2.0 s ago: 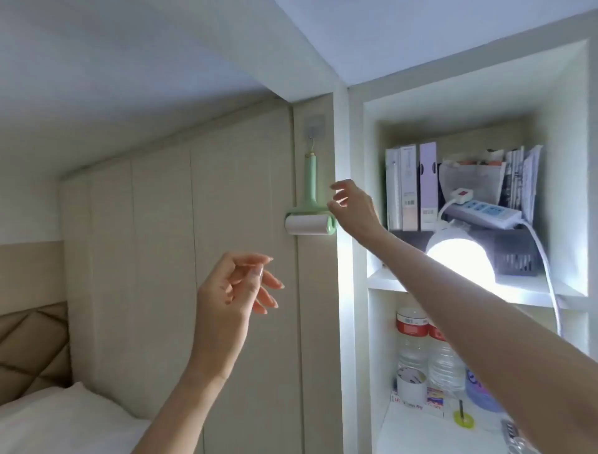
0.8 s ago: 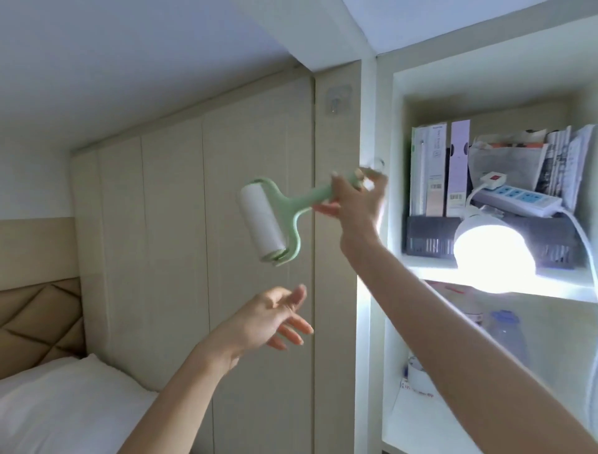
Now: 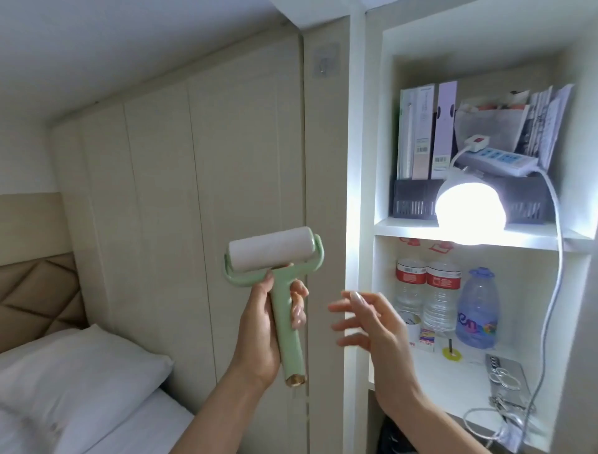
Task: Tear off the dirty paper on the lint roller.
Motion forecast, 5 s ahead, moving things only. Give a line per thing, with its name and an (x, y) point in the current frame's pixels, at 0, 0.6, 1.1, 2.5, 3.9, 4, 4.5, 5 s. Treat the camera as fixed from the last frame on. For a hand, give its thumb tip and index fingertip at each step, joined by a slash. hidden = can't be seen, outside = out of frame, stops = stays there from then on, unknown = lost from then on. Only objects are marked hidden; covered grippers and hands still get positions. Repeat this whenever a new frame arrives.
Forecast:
green lint roller: (280, 279) (275, 314) (269, 312) (272, 315) (272, 309) (274, 307) stops
left hand: (276, 272)/(301, 277) (268, 296)/(300, 300) (261, 283)/(287, 318) (273, 291)/(292, 334) (265, 276)/(298, 339) (270, 277)/(301, 334) (274, 282)/(305, 325) (263, 275)/(302, 322)
right hand: (348, 296)/(339, 298) (317, 290)/(316, 258) (312, 289)/(305, 262) (316, 278)/(331, 273) (305, 285)/(323, 245) (309, 282)/(323, 246) (333, 258)/(321, 250) (312, 286)/(313, 242)

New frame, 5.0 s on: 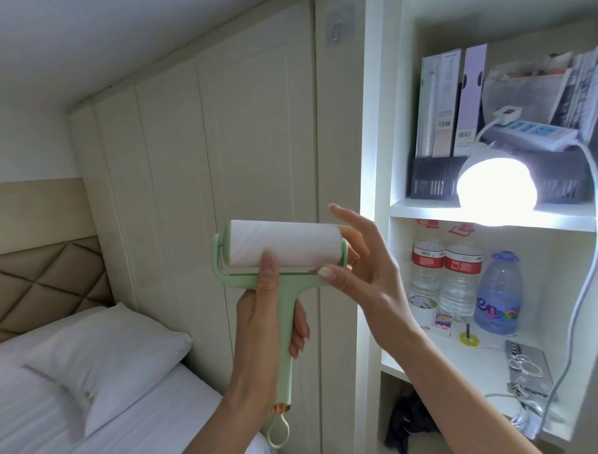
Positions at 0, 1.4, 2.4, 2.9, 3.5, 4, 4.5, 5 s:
green lint roller: (285, 286) (278, 296) (277, 299) (278, 298) (274, 297) (278, 298) (284, 300) (280, 311)
left hand: (269, 254)/(310, 304) (277, 253)/(296, 267) (274, 256)/(296, 268) (277, 253)/(293, 264) (272, 252)/(296, 272) (275, 258)/(294, 273) (292, 269)/(304, 274) (282, 271)/(294, 287)
right hand: (321, 267)/(323, 221) (325, 259)/(306, 224) (324, 264)/(306, 230) (327, 260)/(304, 233) (333, 272)/(313, 223) (324, 267)/(335, 256) (339, 264)/(338, 268) (354, 255)/(357, 258)

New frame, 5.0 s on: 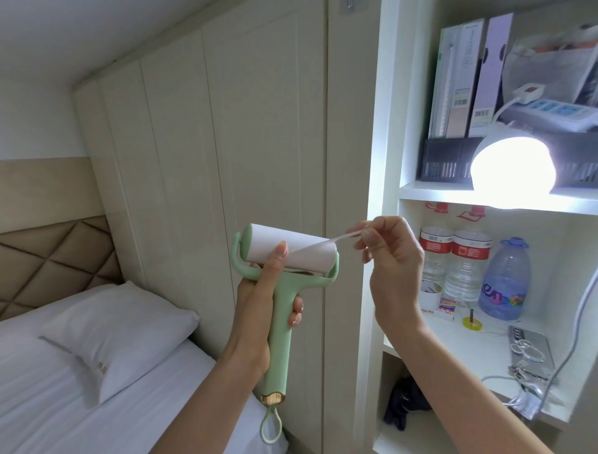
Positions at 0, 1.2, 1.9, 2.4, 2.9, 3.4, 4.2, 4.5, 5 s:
green lint roller: (287, 286) (297, 290) (297, 286) (297, 285) (295, 285) (297, 295) (298, 301) (299, 300) (301, 296)
used white sticky sheet: (332, 242) (327, 244) (328, 238) (332, 243) (338, 236) (338, 241) (348, 231) (362, 252) (366, 253)
left hand: (290, 245)/(301, 263) (303, 279)/(306, 278) (300, 284)/(303, 290) (299, 288)/(308, 292) (297, 287)/(305, 290) (301, 297)/(308, 301) (298, 302)/(308, 307) (300, 301)/(309, 305) (302, 296)/(313, 300)
right hand: (363, 232)/(366, 235) (350, 231)/(352, 238) (344, 241)/(335, 228) (351, 240)/(352, 241) (345, 240)/(351, 234) (357, 233)/(353, 212) (364, 245)/(352, 238) (366, 248)/(348, 242) (360, 253)/(359, 234)

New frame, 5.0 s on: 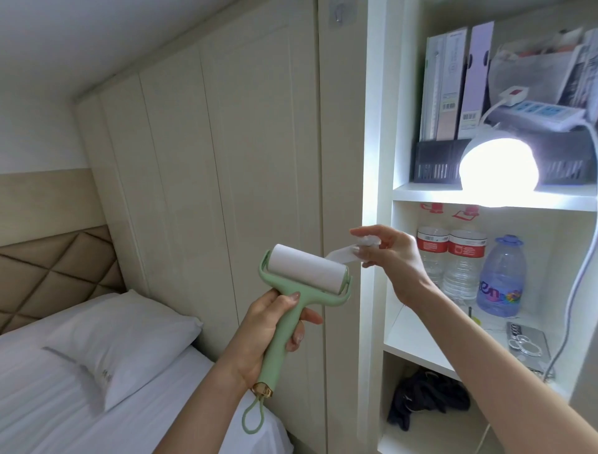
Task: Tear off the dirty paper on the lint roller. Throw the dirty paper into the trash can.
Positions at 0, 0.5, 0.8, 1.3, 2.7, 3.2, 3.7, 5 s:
green lint roller: (298, 295) (307, 277) (335, 287) (369, 350) (379, 427) (380, 416) (368, 436) outside
used white sticky sheet: (353, 250) (392, 255) (389, 281) (414, 367) outside outside hidden outside
left hand: (299, 295)/(310, 299) (307, 284)/(321, 281) (332, 295)/(318, 283) (371, 364)/(377, 352) (383, 442)/(393, 441) (382, 438)/(393, 433) outside outside
right hand: (355, 253)/(352, 235) (382, 250)/(359, 253) (382, 291)/(372, 274) (413, 389)/(399, 377) outside outside outside outside

